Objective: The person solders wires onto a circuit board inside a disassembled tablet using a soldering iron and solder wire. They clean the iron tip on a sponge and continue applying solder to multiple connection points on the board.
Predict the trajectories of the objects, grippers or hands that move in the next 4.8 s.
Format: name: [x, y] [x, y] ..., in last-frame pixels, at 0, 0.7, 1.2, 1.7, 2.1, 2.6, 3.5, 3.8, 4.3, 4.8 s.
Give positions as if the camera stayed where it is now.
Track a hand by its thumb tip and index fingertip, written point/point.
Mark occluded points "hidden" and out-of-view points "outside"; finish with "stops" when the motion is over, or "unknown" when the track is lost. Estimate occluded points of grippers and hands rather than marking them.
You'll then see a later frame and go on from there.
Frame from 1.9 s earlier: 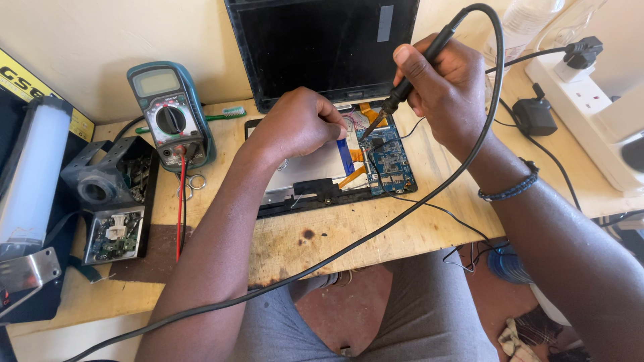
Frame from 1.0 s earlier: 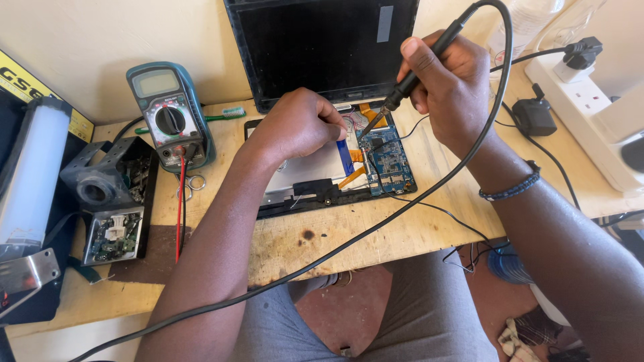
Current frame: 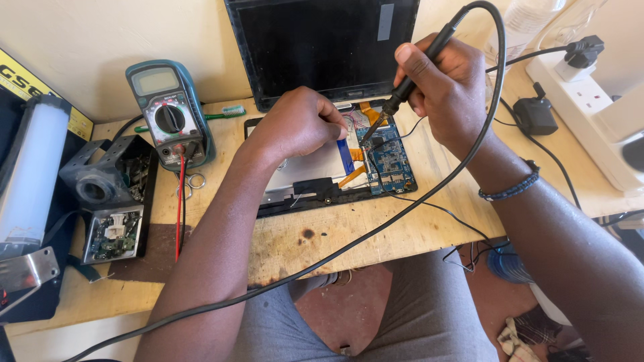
black soldering iron: [411, 80] [431, 61] [473, 44] [469, 46] [464, 44] [461, 45] outside [398, 6] [379, 23] [347, 30]
tangled silver solder wire: [282, 164] [283, 164] [283, 165] [282, 165] [281, 163] hidden hidden [235, 155] stops
left hand: [345, 134]/[344, 128] [345, 134]/[345, 128] [343, 130]/[343, 126] [345, 132]/[343, 126] [339, 124]/[342, 122] [243, 93]/[238, 93] [244, 79]/[249, 84] [245, 90]/[242, 93] [157, 187]/[185, 181] [153, 228]/[167, 207]
right hand: [403, 51]/[402, 71] [450, 16]/[437, 51] [490, 6]/[480, 29] [474, 7]/[474, 15] outside/[479, 25] [487, 3]/[467, 40] outside outside outside/[387, 13] outside/[354, 25]

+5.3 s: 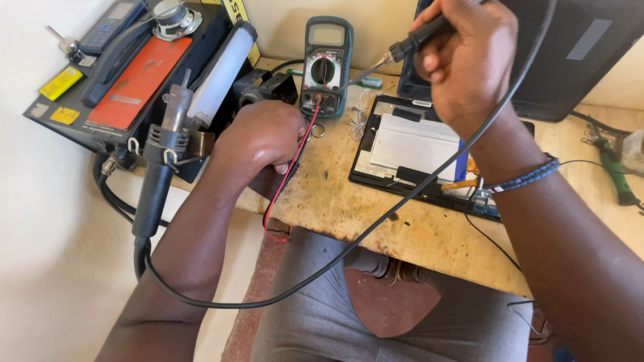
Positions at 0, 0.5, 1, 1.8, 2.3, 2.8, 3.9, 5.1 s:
black soldering iron: [423, 36] [410, 55] [420, 52] [431, 51] [438, 47] [439, 47] outside [486, 29]
brown sandpaper piece: [268, 181] [275, 177] [275, 179] [321, 134] [324, 135] [318, 114] [396, 58] [382, 37]
left hand: [279, 163]/[289, 144] [285, 153]/[293, 147] [287, 152]/[295, 147] [304, 107]/[313, 89] [317, 106]/[310, 95] [304, 87]/[313, 83] [383, 50]/[375, 35] [367, 19]/[375, 29]
right hand: outside/[435, 22] [440, 10]/[418, 43] [454, 7]/[431, 40] [469, 4]/[437, 43] [476, 1]/[443, 42] [479, 2]/[446, 41] outside [471, 37]/[486, 23]

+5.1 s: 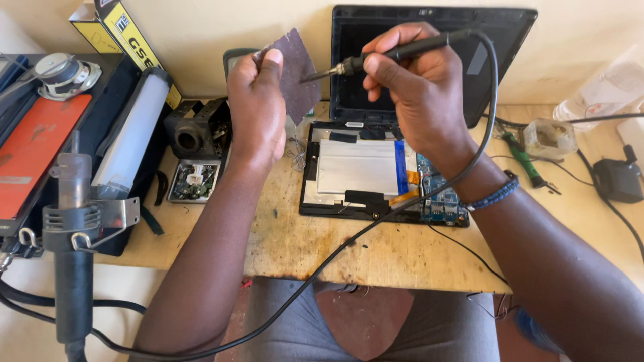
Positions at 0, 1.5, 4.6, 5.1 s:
black soldering iron: [387, 56] [456, 36] outside [609, 17]
brown sandpaper piece: [291, 76] [273, 229] [257, 213] [257, 213]
left hand: [274, 53]/[284, 62] [270, 213]/[266, 204] [367, 70]/[378, 118] [457, 159]/[454, 154]
right hand: [376, 65]/[385, 50] [454, 26]/[468, 34] outside/[443, 12] outside

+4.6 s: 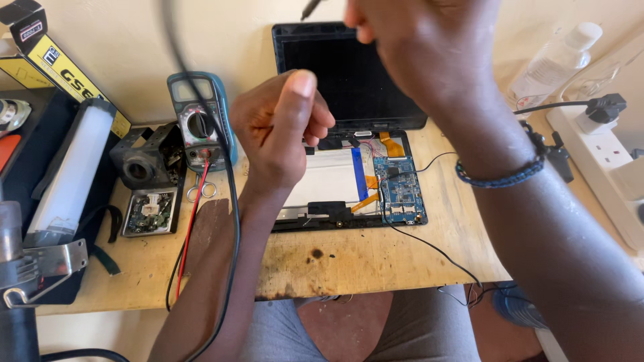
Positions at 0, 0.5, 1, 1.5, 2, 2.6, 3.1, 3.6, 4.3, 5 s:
black soldering iron: [322, 2] [511, 16] [507, 25] [511, 19] [512, 10] [507, 28] [500, 50] [377, 95] [397, 87] [608, 33]
thin black wire: [413, 236] [413, 236] [442, 254] [421, 234] [425, 143] [383, 119] [372, 116] [369, 165] [366, 165] [430, 63]
left hand: [298, 80]/[319, 125] [403, 155]/[400, 150] [423, 255]/[427, 246] [434, 224]/[426, 199] [408, 133]/[411, 129] [353, 91]/[353, 85] [354, 84]/[351, 76] [357, 82]/[363, 90] [354, 75]/[367, 75] [362, 91]/[369, 90]
right hand: outside/[365, 19] outside/[582, 7] [561, 10]/[566, 15] outside/[565, 19] outside/[574, 13] outside/[566, 19] [472, 41]/[459, 39] [375, 142]/[354, 120] [371, 133]/[376, 112] [523, 15]/[582, 5]

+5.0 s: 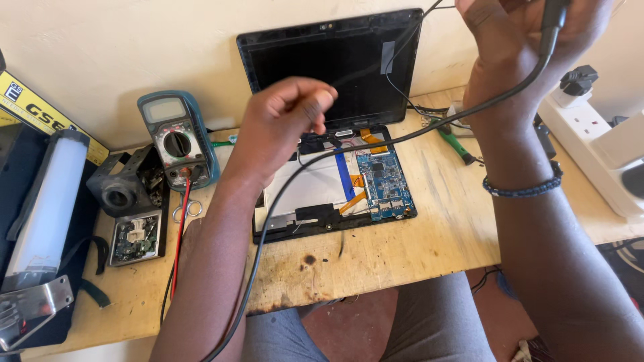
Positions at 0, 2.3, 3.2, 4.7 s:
black soldering iron: [553, 15] hidden [378, 70] [366, 100]
thin black wire: [387, 62] [360, 90] [317, 170] [348, 168]
left hand: [328, 97]/[336, 95] [292, 103]/[320, 73] [275, 91]/[281, 78] [302, 125]/[300, 122]
right hand: [472, 6]/outside outside [373, 98]/[363, 92] [344, 124]/[349, 107]

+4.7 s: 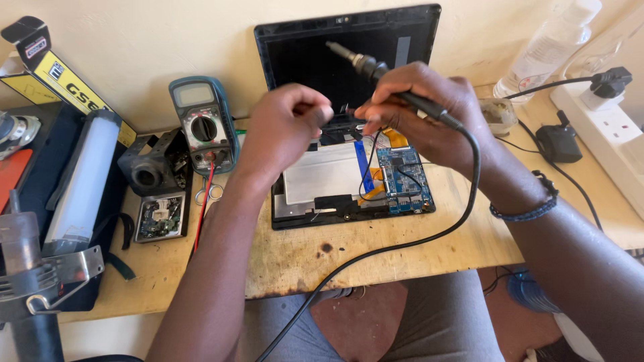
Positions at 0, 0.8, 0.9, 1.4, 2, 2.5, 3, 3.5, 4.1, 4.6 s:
black soldering iron: [394, 86] [387, 99] [386, 100] [393, 97] [443, 54] [404, 83] [398, 89] [447, 54] [463, 48] [468, 87]
thin black wire: [370, 156] [350, 157] [346, 157] [348, 160] [351, 168] [317, 168] [315, 206] [355, 224] [356, 231] [363, 232]
left hand: [326, 112]/[324, 109] [357, 117]/[363, 102] [358, 120]/[363, 103] [356, 122]/[353, 116] [366, 135]/[360, 131] [320, 93]/[325, 99] [341, 122]/[341, 126] [368, 136]/[380, 141] [373, 154]/[381, 151] [370, 149]/[373, 156]
right hand: [370, 110]/[377, 93] [372, 113]/[377, 98] [370, 115]/[374, 96] [372, 112]/[379, 96] [396, 90]/[429, 51] [373, 123]/[388, 83] [376, 126]/[386, 106] [472, 67]/[443, 56] [493, 13]/[472, 49] [492, 60]/[480, 77]

